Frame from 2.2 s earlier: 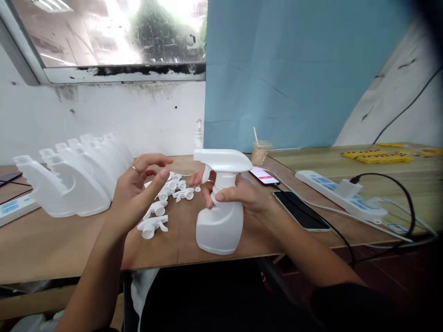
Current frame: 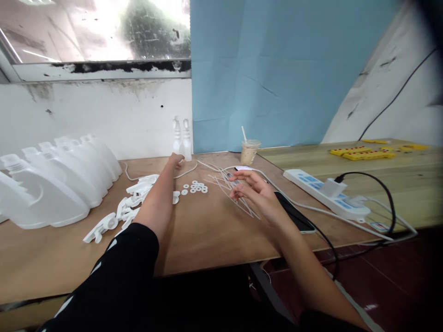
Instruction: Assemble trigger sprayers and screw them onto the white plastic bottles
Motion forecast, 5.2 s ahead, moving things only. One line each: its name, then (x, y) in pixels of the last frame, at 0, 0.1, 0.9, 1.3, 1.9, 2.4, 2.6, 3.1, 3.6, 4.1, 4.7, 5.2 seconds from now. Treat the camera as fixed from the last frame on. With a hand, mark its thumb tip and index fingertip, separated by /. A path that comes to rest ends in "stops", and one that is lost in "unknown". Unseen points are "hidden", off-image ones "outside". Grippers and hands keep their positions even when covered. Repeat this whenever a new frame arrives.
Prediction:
white trigger sprayer head: (176, 196) (176, 196) (176, 196) (174, 200) (180, 205) (181, 207) stops
small white ring gasket: hidden hidden hidden hidden hidden (185, 193) (179, 200) hidden hidden hidden hidden hidden
left hand: (187, 157)/(181, 156) (188, 160)/(181, 157) (164, 193)/(168, 186) (171, 206)/(178, 200) (178, 212)/(181, 201) (177, 214)/(182, 197) (177, 214)/(181, 198) (177, 214)/(178, 198) (176, 216)/(177, 207) (176, 219)/(178, 207) (176, 217)/(178, 208) (178, 218)/(180, 204)
right hand: (238, 183)/(235, 174) (237, 184)/(235, 176) (201, 203)/(198, 204) (189, 204)/(184, 197) (189, 199)/(188, 200) (186, 194)/(186, 192) (182, 203)/(180, 201) (183, 216)/(174, 206) (182, 217)/(179, 206) (182, 216)/(180, 207) (182, 214)/(179, 208) (206, 183)/(203, 181)

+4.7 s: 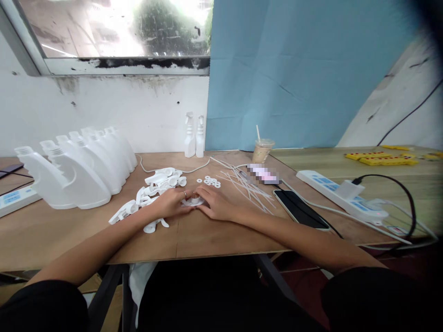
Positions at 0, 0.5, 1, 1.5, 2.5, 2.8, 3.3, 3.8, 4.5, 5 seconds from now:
thin translucent dip tube: hidden hidden hidden (226, 170) (225, 164) (225, 169) (223, 171) (208, 165) (205, 162) (189, 170)
left hand: (192, 207)/(194, 199) (194, 208)/(195, 195) (194, 209)/(195, 197) (193, 210)/(197, 192) (193, 210)/(198, 195) (193, 211)/(198, 194) (194, 210)/(201, 192) (195, 211)/(198, 196) (195, 210)/(198, 197) (197, 203)/(196, 185)
right hand: (198, 205)/(195, 199) (220, 178)/(217, 176) (238, 185)/(232, 182) (227, 175)/(223, 167) (203, 181)/(201, 187) (202, 183)/(200, 191) (202, 187)/(201, 194) (197, 191)/(199, 195) (197, 192)/(201, 196) (207, 200)/(196, 201)

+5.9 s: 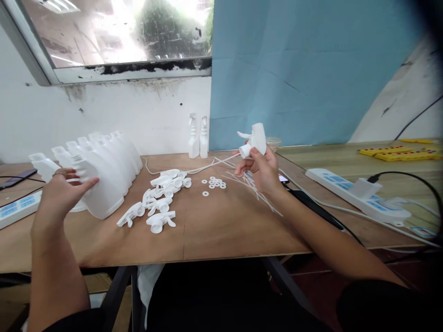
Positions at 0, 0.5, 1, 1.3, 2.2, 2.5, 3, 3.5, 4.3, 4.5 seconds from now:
white trigger sprayer head: (255, 140) (257, 138) (249, 143) (270, 126) (209, 132) (205, 141) (206, 139) (206, 139) (206, 143) (205, 144)
thin translucent dip tube: (215, 163) (201, 161) (207, 167) (216, 158) hidden hidden hidden hidden hidden hidden
white plastic bottle: (99, 187) (125, 187) (122, 189) (127, 189) (210, 191) (209, 192) (208, 194) (207, 192) (203, 185) (204, 186)
left hand: (101, 180)/(80, 175) (132, 184)/(130, 167) (146, 191)/(157, 170) (150, 191)/(163, 170) (214, 187)/(202, 167) (202, 175)/(190, 154) (206, 141)/(201, 137) (204, 140)/(193, 139) (197, 139)/(192, 144) (198, 140)/(192, 144)
right hand: (253, 148)/(249, 145) (261, 142)/(247, 143) (246, 151)/(241, 146) (262, 139)/(258, 131) (212, 145)/(207, 145) (207, 151)/(203, 150) (212, 151)/(206, 148) (211, 150)/(209, 144) (203, 153)/(199, 150) (204, 151)/(200, 152)

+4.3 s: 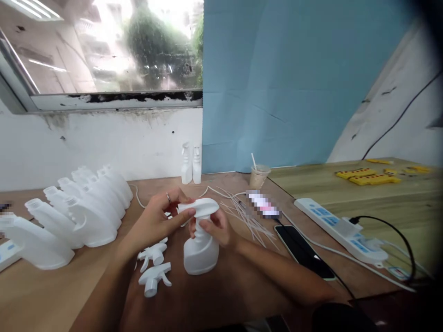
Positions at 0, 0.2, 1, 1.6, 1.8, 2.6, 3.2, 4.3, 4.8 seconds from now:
white trigger sprayer head: (202, 207) (202, 210) (193, 202) (196, 203) (195, 204) (201, 180) (159, 135) hidden (181, 150)
white plastic bottle: (201, 252) (202, 255) (204, 267) (203, 265) (202, 267) (192, 237) (169, 170) hidden (183, 172)
left hand: (194, 209)/(188, 211) (194, 210)/(188, 211) (192, 216)/(183, 207) (193, 214)/(187, 204) (192, 214)/(187, 204) (183, 215)/(178, 183) (172, 174)/(163, 170) unknown
right hand: (200, 222)/(195, 208) (201, 221)/(195, 211) (193, 228)/(190, 214) (193, 233)/(184, 223) (191, 237)/(182, 224) (198, 234)/(197, 211) (227, 215)/(224, 199) (239, 296)/(229, 283) (239, 296)/(229, 283)

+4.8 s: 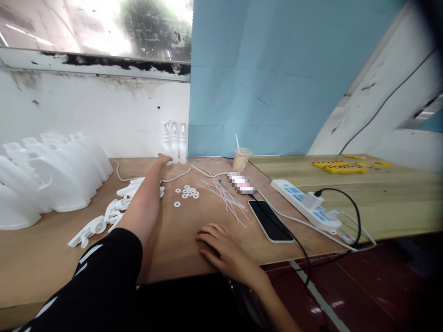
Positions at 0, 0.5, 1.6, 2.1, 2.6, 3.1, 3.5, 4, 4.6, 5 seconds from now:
white trigger sprayer head: (157, 191) (157, 191) (160, 197) (168, 214) stops
thin translucent dip tube: hidden hidden hidden hidden hidden hidden hidden (217, 184) (213, 164) (172, 173)
left hand: (172, 157)/(168, 156) (174, 159)/(165, 154) (161, 201)/(165, 186) (166, 220)/(169, 201) (167, 220)/(166, 211) (164, 221)/(166, 213) (163, 223)/(169, 210) stops
right hand: (202, 252)/(195, 241) (202, 252)/(195, 241) (176, 200)/(175, 203) (170, 216)/(162, 213) (168, 221)/(166, 211) (171, 221)/(165, 213) (188, 190)/(183, 186) (222, 188)/(219, 184) (212, 164)/(210, 167) (168, 180)/(171, 187)

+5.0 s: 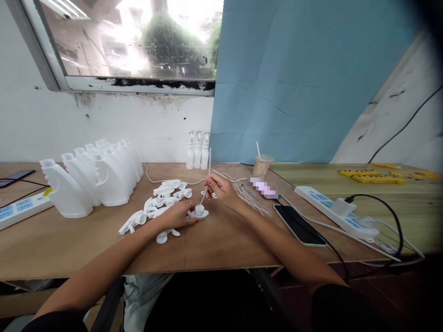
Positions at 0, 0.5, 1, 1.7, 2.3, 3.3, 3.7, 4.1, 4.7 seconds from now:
white trigger sprayer head: (199, 213) (198, 212) (197, 212) (196, 205) (203, 198) (207, 196) (249, 162) (257, 160) (248, 163)
thin translucent dip tube: (209, 173) (207, 183) (195, 175) (178, 170) (204, 175) (205, 174) (210, 179) (211, 171) (208, 180)
white plastic bottle: (113, 184) (113, 184) (113, 184) (113, 184) (122, 174) (119, 181) (142, 186) stops
left hand: (198, 220)/(201, 209) (198, 219)/(201, 209) (197, 220)/(201, 210) (196, 207)/(193, 195) (141, 167)/(136, 159) (127, 168)/(103, 156) (164, 187)/(167, 171) (167, 190)/(174, 175) (168, 190)/(176, 176)
right hand: (207, 179)/(207, 186) (207, 184)/(208, 192) (199, 206)/(201, 208) (207, 202)/(196, 188) (209, 199)/(200, 189) (208, 199)/(204, 187) (250, 161)/(240, 165) (260, 158)/(250, 162) (246, 163)/(241, 168)

